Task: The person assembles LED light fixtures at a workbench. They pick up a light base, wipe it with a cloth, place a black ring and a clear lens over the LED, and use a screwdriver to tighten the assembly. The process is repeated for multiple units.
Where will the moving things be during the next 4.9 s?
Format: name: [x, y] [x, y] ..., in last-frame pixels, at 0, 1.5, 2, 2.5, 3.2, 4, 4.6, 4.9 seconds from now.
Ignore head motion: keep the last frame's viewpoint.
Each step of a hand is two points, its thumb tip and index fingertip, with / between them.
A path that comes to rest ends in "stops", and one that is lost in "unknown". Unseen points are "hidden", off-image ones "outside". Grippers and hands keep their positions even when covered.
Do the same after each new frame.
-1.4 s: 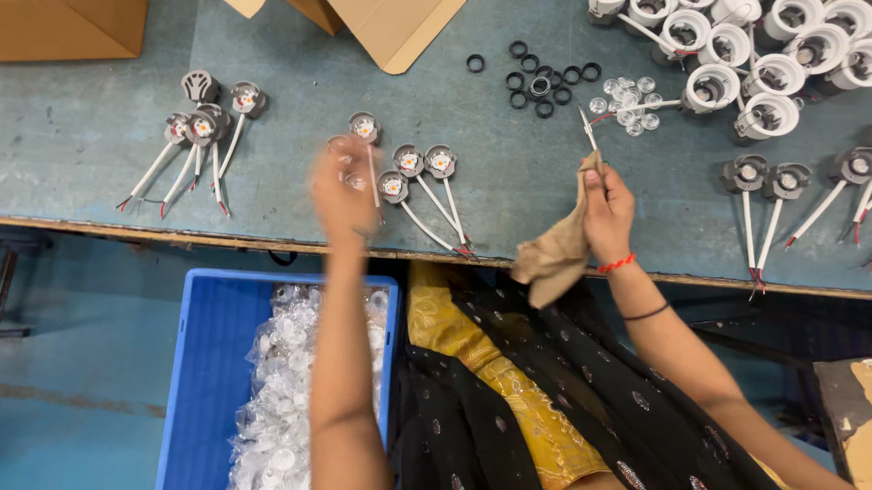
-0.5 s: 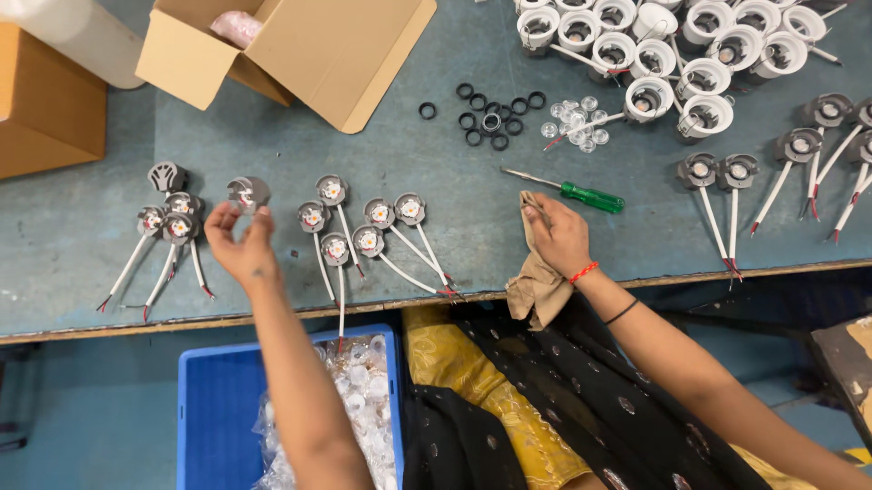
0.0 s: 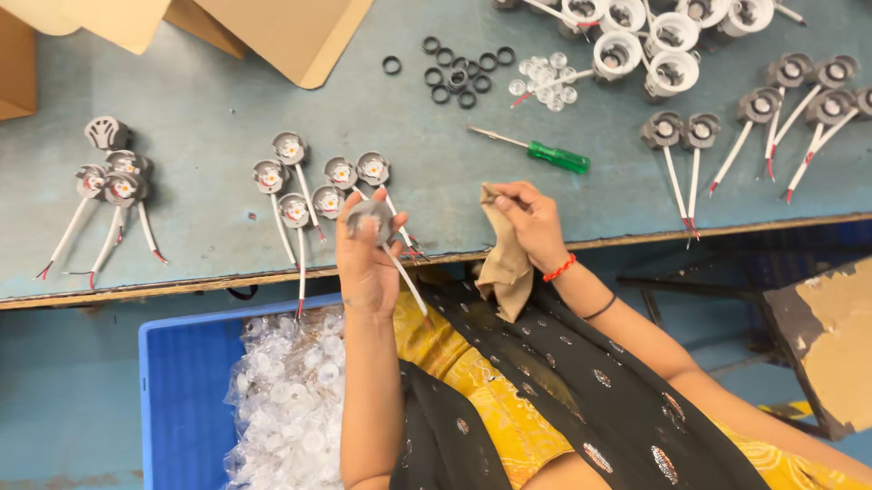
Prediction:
beige cloth: [505, 261] hidden [470, 260] [513, 207] [514, 227] [506, 236] stops
gray LED base with white wire: [369, 222] hidden [423, 219] [430, 251] [201, 210] [249, 179] stops
gray LED base with white wire: [121, 188] [121, 188] [121, 188] [121, 188] [121, 188] [92, 191] [204, 215] [334, 242]
left hand: [366, 218]/[356, 195] [445, 156]/[467, 162] [413, 198]/[436, 197] [397, 223]/[422, 226] [204, 193]/[186, 193] [130, 187]/[80, 178] [192, 201]/[185, 182] [300, 222]/[326, 202]

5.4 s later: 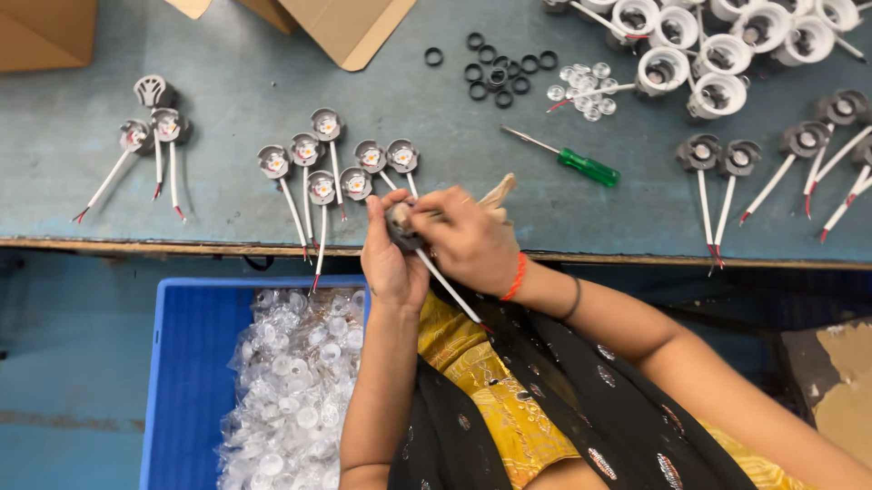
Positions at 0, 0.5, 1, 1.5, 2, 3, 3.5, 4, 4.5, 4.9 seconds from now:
beige cloth: [496, 201] [505, 241] [507, 236] [508, 233] [515, 236] [521, 237] [513, 246] [502, 269] [508, 240] [505, 241]
gray LED base with white wire: [405, 225] [404, 220] [405, 226] [253, 156] [279, 104] [323, 119] stops
gray LED base with white wire: [168, 124] [168, 124] [168, 124] [168, 124] [168, 124] [232, 164] [178, 247] [369, 222] [418, 241] [417, 242]
left hand: [364, 203]/[397, 194] [370, 195]/[399, 199] [376, 198]/[400, 204] [224, 124]/[246, 137] [287, 107]/[268, 95] [256, 163]/[217, 151] [185, 240]/[190, 227] [378, 217]/[369, 197] [393, 217]/[414, 218] [400, 217]/[415, 221]
right hand: [433, 236]/[417, 220] [429, 251]/[410, 233] [436, 256]/[413, 238] [505, 184]/[487, 164] [521, 185]/[514, 169] [524, 188]/[516, 172] [520, 189]/[513, 176] [495, 221]/[482, 209] [450, 256]/[434, 238] [444, 264]/[430, 247]

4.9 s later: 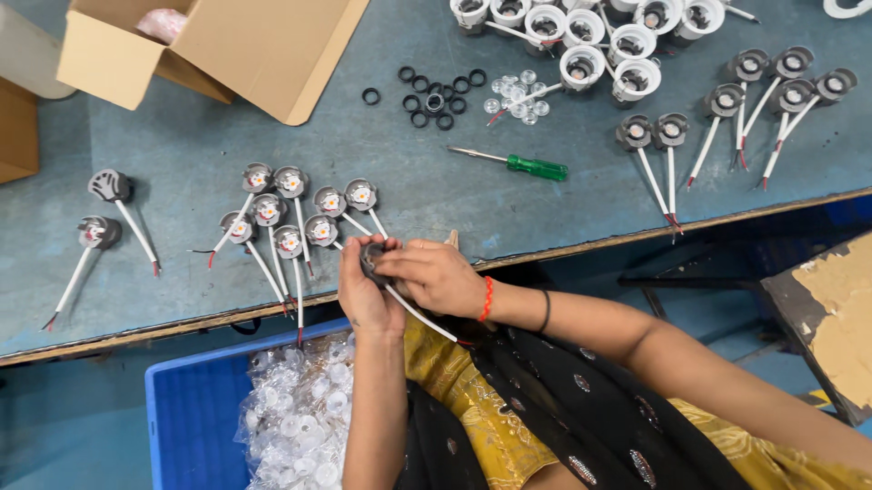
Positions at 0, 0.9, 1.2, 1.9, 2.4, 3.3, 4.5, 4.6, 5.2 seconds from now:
beige cloth: [451, 241] [430, 302] [444, 313] [465, 279] [497, 255] [498, 256] [495, 247] stops
gray LED base with white wire: [377, 263] [377, 254] [383, 266] [354, 241] [182, 167] hidden [183, 156] stops
gray LED base with white wire: [289, 241] [289, 241] [289, 241] [289, 241] [289, 241] [289, 241] [235, 187] stops
gray LED base with white wire: [322, 230] [322, 230] [322, 230] [322, 230] [322, 230] [322, 230] [269, 177] [258, 163] [258, 163]
gray LED base with white wire: [330, 201] [330, 201] [330, 201] [330, 201] [330, 201] [330, 201] [330, 201] [330, 201] [289, 146]
gray LED base with white wire: [361, 195] [361, 195] [361, 195] [361, 195] [361, 195] [361, 195] [361, 195] [361, 195] [321, 153]
left hand: [350, 244]/[366, 244] [350, 241]/[368, 238] [352, 248]/[369, 245] [316, 217]/[352, 214] [196, 158]/[178, 153] [269, 197]/[237, 174] [305, 196]/[261, 181] [325, 206]/[280, 188] [373, 203]/[351, 178]
right hand: [401, 276]/[383, 264] [409, 258]/[404, 252] [414, 271]/[404, 265] [458, 225]/[460, 222] [500, 188]/[499, 188] [500, 191]/[500, 192] [497, 181]/[494, 182] stops

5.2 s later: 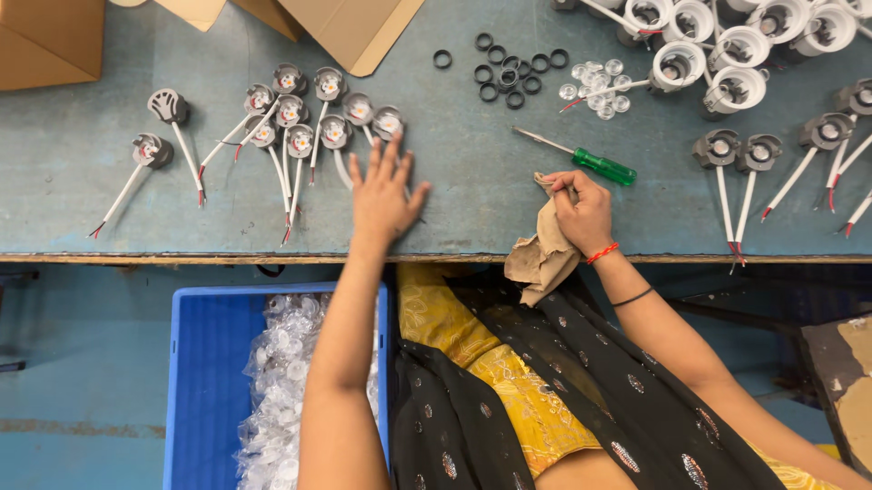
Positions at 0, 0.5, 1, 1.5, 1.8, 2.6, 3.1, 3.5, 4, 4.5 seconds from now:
beige cloth: [542, 253] [548, 255] [553, 253] [563, 268] [562, 264] [545, 267] [537, 256] [537, 261] [540, 259] [526, 273]
gray LED base with white wire: [151, 150] [151, 150] [138, 140] [122, 141] [106, 127] [122, 129] [174, 197] [393, 200] [402, 185] [402, 185]
gray LED base with white wire: [168, 105] [168, 105] [168, 105] [168, 105] [145, 122] [150, 135] [190, 198] [407, 222] [403, 217] [411, 227]
gray LED base with white wire: [358, 109] [343, 87] stops
gray LED base with white wire: [388, 122] [363, 112] stops
left hand: [426, 184]/[409, 153] [336, 165]/[304, 144] [171, 150]/[115, 153] [146, 133]/[106, 126] [162, 118]/[141, 142] [152, 159]/[149, 169] [184, 227]/[179, 238] [385, 239]/[376, 239] [401, 244]/[381, 224] [403, 213]/[414, 195]
right hand: [561, 188]/[559, 188] [565, 188]/[561, 189] [576, 186]/[572, 187] [582, 197]/[578, 197] [577, 199]/[575, 200] [562, 198]/[560, 199] [555, 189]/[551, 190] [556, 196]/[552, 196] [555, 194]/[551, 193] [521, 217]/[514, 203]

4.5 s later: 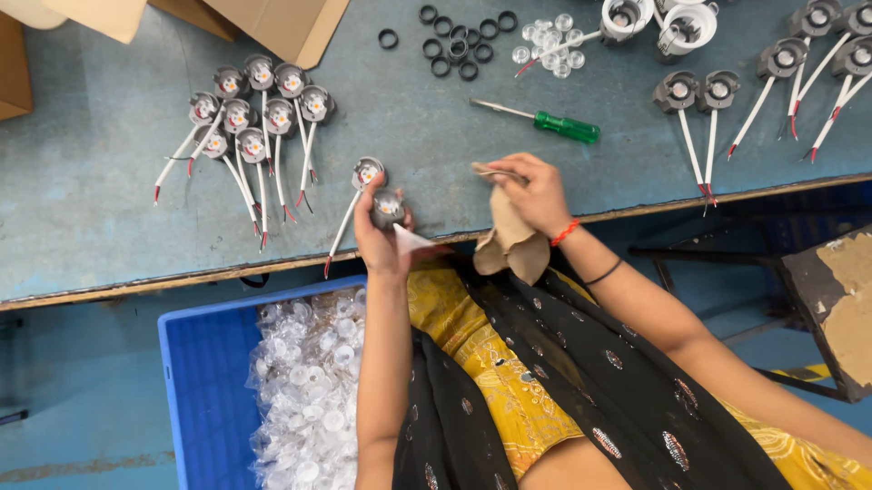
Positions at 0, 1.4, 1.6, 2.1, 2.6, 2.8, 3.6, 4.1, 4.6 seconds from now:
beige cloth: [511, 235] [470, 240] [472, 242] [490, 231] [500, 216] [500, 216] [491, 218] [462, 208] [446, 218]
gray LED base with white wire: [368, 173] [368, 173] [368, 173] [368, 173] [368, 173] [368, 173] [388, 168] [383, 182] [396, 205]
gray LED base with white wire: [387, 210] [414, 196] [417, 185] [428, 187] [186, 199] [187, 168] [179, 159] stops
left hand: [375, 196]/[384, 176] [385, 166]/[418, 166] [388, 168]/[420, 168] [403, 165]/[424, 168] [163, 185]/[178, 188] [173, 168]/[176, 167] [407, 174]/[371, 157] [406, 189]/[374, 169] [375, 190]/[391, 175]
right hand: [496, 179]/[487, 166] [422, 188]/[412, 182] [422, 188]/[415, 181] [451, 196]/[433, 192] [482, 154]/[473, 142] [481, 156]/[473, 145] [473, 162]/[466, 151] [448, 163]/[438, 147] [429, 203]/[412, 187]

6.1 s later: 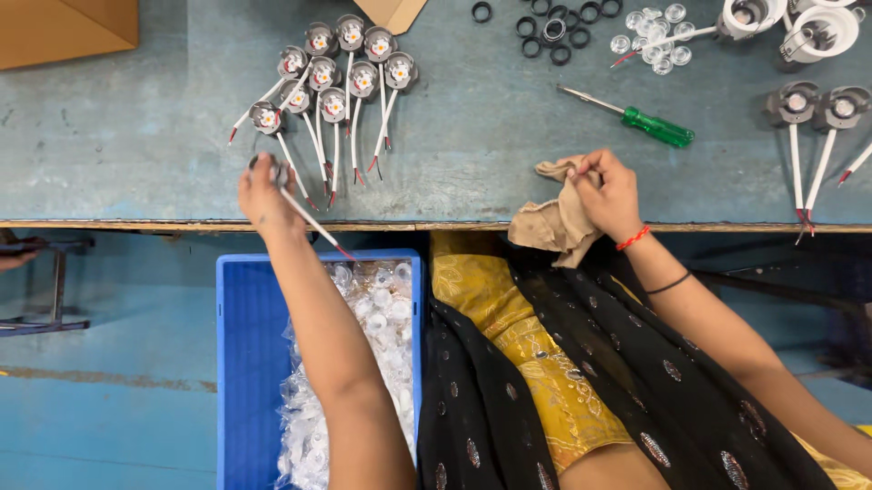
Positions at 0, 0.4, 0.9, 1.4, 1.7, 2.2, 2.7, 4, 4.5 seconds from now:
beige cloth: [556, 218] [554, 218] [545, 209] [553, 202] [554, 187] [554, 181] [634, 156] [617, 143] [617, 143]
gray LED base with white wire: [270, 173] [281, 132] stops
gray LED base with white wire: [266, 117] [262, 113] [250, 104] stops
left hand: [265, 154]/[261, 150] [274, 129]/[261, 120] [359, 146]/[352, 133] [458, 151]/[441, 131] [456, 143]/[439, 125] [456, 133]/[445, 120] [459, 113]/[445, 92] [489, 138]/[473, 111] [402, 73]/[372, 43]
right hand: [573, 168]/[583, 168] [571, 169]/[577, 168] [565, 162]/[573, 157] [591, 156]/[599, 139] [591, 145]/[598, 129] [591, 136]/[597, 123] [636, 135]/[644, 127] [484, 253]/[476, 238] [505, 53]/[499, 30]

